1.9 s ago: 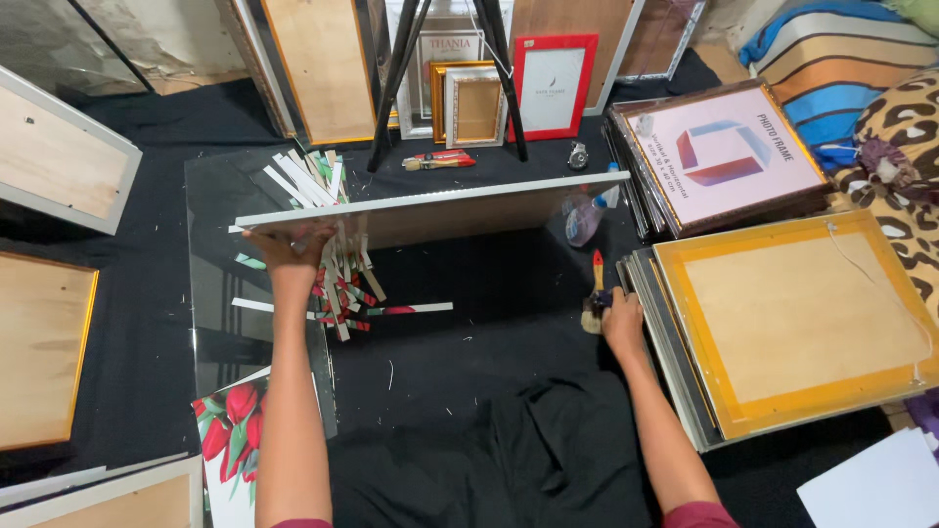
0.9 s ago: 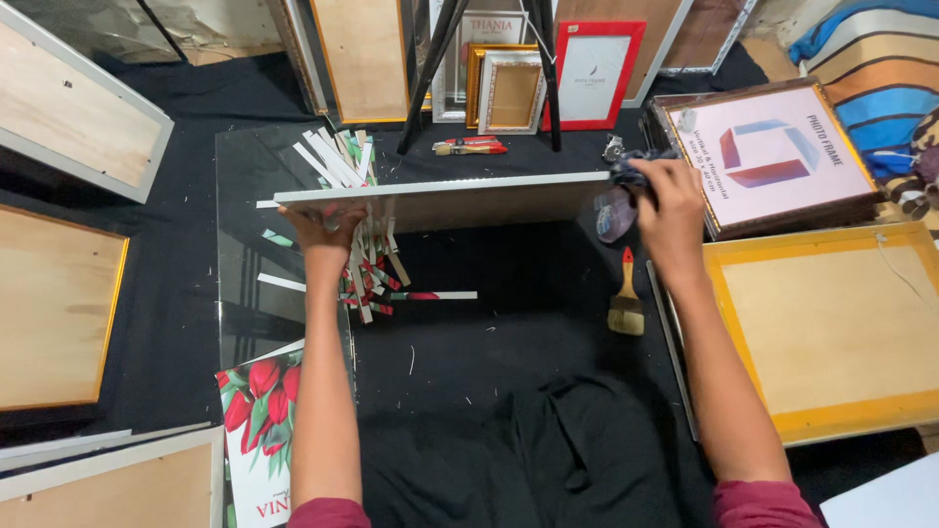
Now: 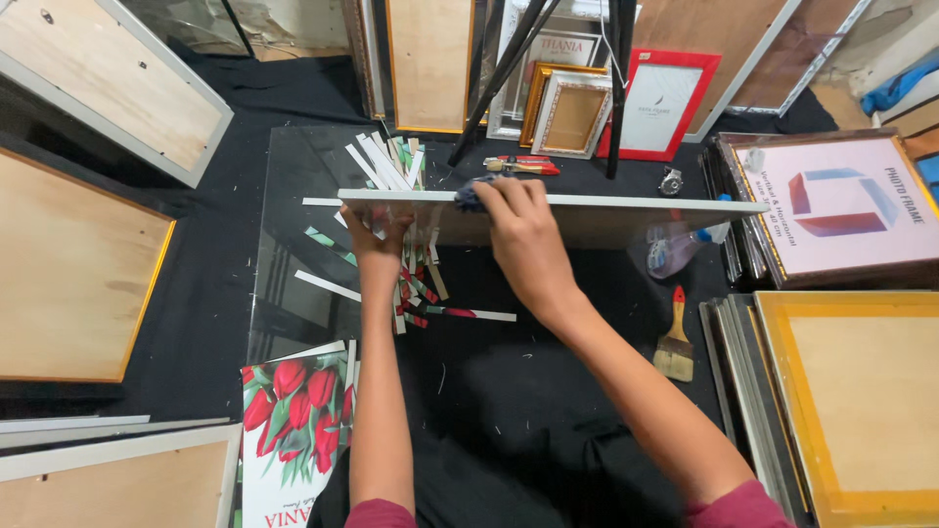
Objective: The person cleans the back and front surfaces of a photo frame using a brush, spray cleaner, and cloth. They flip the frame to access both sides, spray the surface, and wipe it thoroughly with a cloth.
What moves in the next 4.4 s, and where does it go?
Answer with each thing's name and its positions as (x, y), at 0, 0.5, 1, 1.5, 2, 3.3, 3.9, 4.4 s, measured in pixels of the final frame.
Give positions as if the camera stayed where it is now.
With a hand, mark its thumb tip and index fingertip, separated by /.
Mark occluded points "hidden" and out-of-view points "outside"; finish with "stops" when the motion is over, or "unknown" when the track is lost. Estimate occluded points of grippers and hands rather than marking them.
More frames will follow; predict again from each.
dark blue checked cloth: (477, 194) (461, 198) (742, 212) (491, 199) (351, 199) (677, 215) (409, 198) (355, 201)
right hand: (497, 212)/(475, 189) (479, 210)/(456, 198) (763, 230)/(746, 194) (511, 221)/(489, 195) (370, 207)/(346, 200) (687, 231)/(685, 198) (416, 209)/(392, 192) (365, 215)/(347, 196)

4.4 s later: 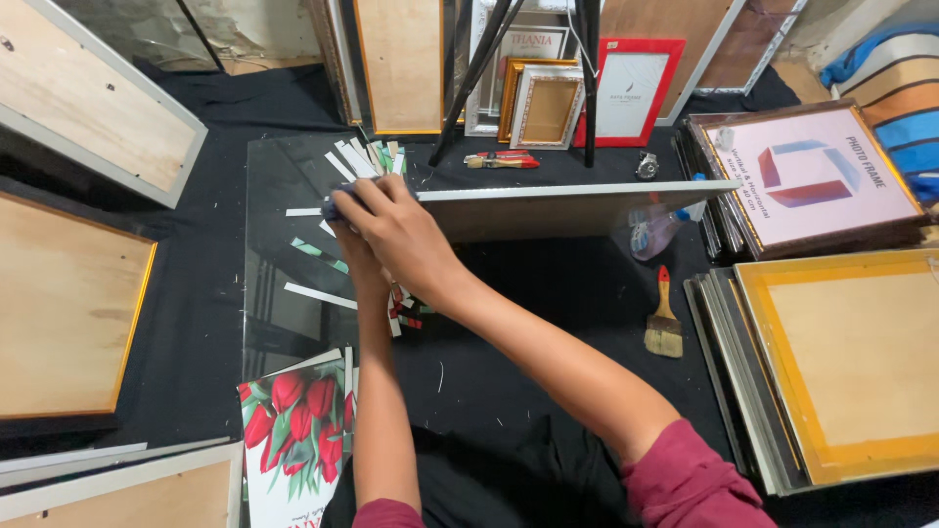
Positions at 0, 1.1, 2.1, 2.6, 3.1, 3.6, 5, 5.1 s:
large silver-edged photo frame: (528, 210) (521, 209) (537, 238) (489, 227) (483, 222) (524, 206) (565, 200) (564, 201)
dark blue checked cloth: (343, 201) (725, 233) (561, 239) (593, 264) (620, 242) (649, 270) (624, 245) (632, 252)
left hand: (393, 213)/(355, 202) (379, 219)/(362, 213) (412, 229)/(377, 232) (387, 225)/(364, 233) (496, 249)/(454, 244) (439, 220)/(354, 205) (471, 210)/(445, 208) (473, 210)/(448, 210)
right hand: (354, 215)/(335, 197) (749, 230)/(740, 199) (572, 252)/(563, 212) (589, 271)/(585, 245) (601, 239)/(606, 226) (629, 221)/(633, 215) (619, 205)/(644, 176) (637, 231)/(650, 228)

